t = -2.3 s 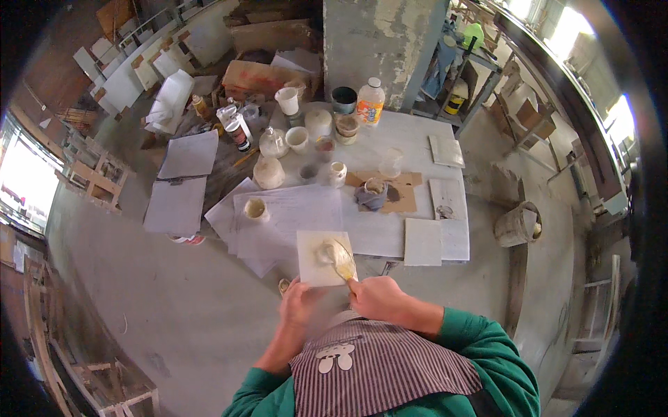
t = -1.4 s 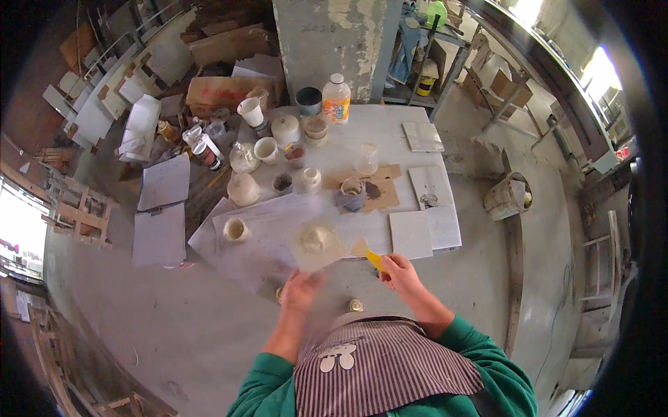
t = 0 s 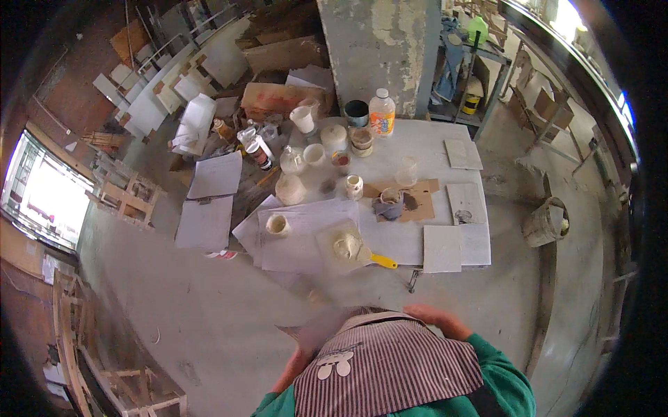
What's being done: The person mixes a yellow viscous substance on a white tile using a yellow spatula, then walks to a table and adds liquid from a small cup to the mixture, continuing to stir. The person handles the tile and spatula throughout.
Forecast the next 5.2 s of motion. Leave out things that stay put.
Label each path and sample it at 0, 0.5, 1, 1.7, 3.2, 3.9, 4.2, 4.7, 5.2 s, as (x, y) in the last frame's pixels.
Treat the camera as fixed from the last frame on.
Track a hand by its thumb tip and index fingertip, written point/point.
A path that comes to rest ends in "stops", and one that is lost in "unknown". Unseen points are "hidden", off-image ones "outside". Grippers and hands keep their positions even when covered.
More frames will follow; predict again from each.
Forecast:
yellow spatula: (379, 260) (379, 260) (378, 260) (378, 267) (295, 255) (272, 244) stops
small plastic cup of whitish paste: (277, 225) (277, 225) (277, 225) (277, 225) (281, 248) (281, 260) (284, 255) (283, 251) (287, 247)
left hand: (308, 342)/(309, 343) (319, 335)/(319, 333) (249, 332)/(251, 336) (282, 255)/(267, 230) (260, 218)/(279, 225) (276, 235)/(290, 243) (277, 247)/(288, 241) (268, 219)/(286, 234) (278, 241)/(286, 234)
right hand: (405, 314)/(403, 309) (431, 343)/(424, 340) (392, 276)/(393, 267) (380, 276)/(385, 280) (312, 276)/(308, 258) (283, 263)/(273, 248) (281, 257)/(279, 245) (285, 260)/(285, 249) (285, 263)/(283, 248)

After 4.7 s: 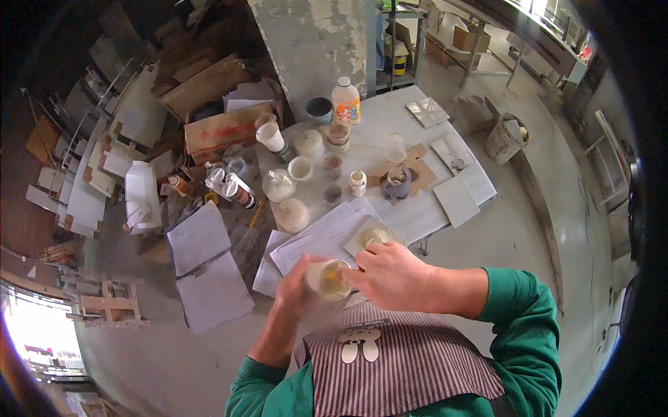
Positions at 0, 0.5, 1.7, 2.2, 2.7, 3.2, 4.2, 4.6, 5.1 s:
small plastic cup of whitish paste: (330, 279) (328, 273) (322, 278) (324, 273) (323, 268) (323, 268) (316, 264) stops
left hand: (303, 256)/(330, 260) (326, 272)/(323, 261) (321, 272)/(314, 260) (304, 254)/(322, 251) (329, 262)/(318, 249) (322, 260)/(315, 248) (305, 257)/(302, 250) (294, 256)/(305, 250) (294, 251)/(306, 248)
right hand: (365, 285)/(357, 274) (365, 288)/(353, 275) (364, 297)/(346, 277) (361, 288)/(340, 270) (359, 283)/(354, 272) (355, 285)/(360, 281) (347, 295)/(345, 281) (348, 283)/(336, 259) (351, 282)/(341, 263)

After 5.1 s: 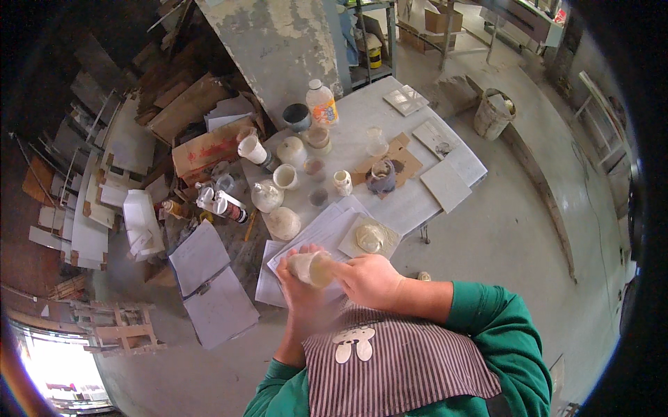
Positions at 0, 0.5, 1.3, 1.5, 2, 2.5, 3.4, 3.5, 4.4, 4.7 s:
yellow spatula: (326, 269) (351, 269) (385, 267) (389, 266) (392, 263) (394, 245) (384, 252) stops
small plastic cup of whitish paste: (310, 268) (331, 259) (368, 253) (371, 251) (373, 247) (342, 240) (304, 260) (302, 263) (295, 228) (309, 185)
left hand: (285, 258)/(296, 254) (306, 245)/(314, 241) (350, 235)/(354, 232) (353, 236)/(358, 231) (350, 238)/(355, 231) (313, 236)/(321, 228) (306, 272)/(302, 259) (306, 274)/(301, 260) (308, 231)/(297, 222) (320, 191)/(304, 181)
right hand: (343, 282)/(331, 265) (356, 269)/(347, 264) (387, 263)/(379, 262) (389, 260)/(384, 264) (389, 258)/(385, 262) (406, 245)/(392, 246) (396, 266)/(392, 254) (398, 267)/(395, 255) (465, 322)/(462, 328) (469, 326)/(467, 332)

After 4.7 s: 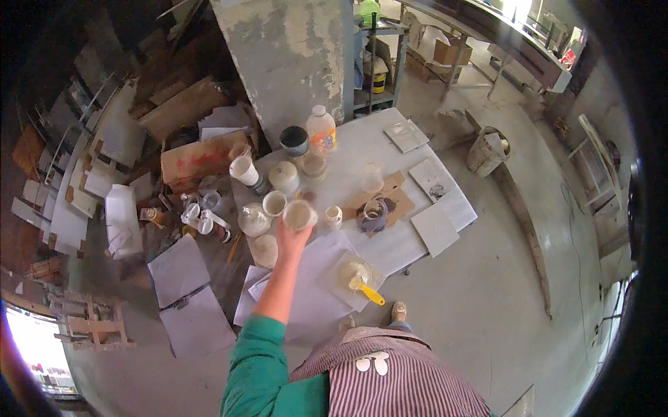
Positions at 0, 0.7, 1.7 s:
small plastic cup of whitish paste: (299, 216) (327, 174) (306, 284)
left hand: (309, 223)/(294, 210) (337, 188)/(327, 176) (364, 323)/(363, 317)
right hand: (442, 361)/(440, 366) (447, 374)/(449, 372) (371, 313)/(378, 293)

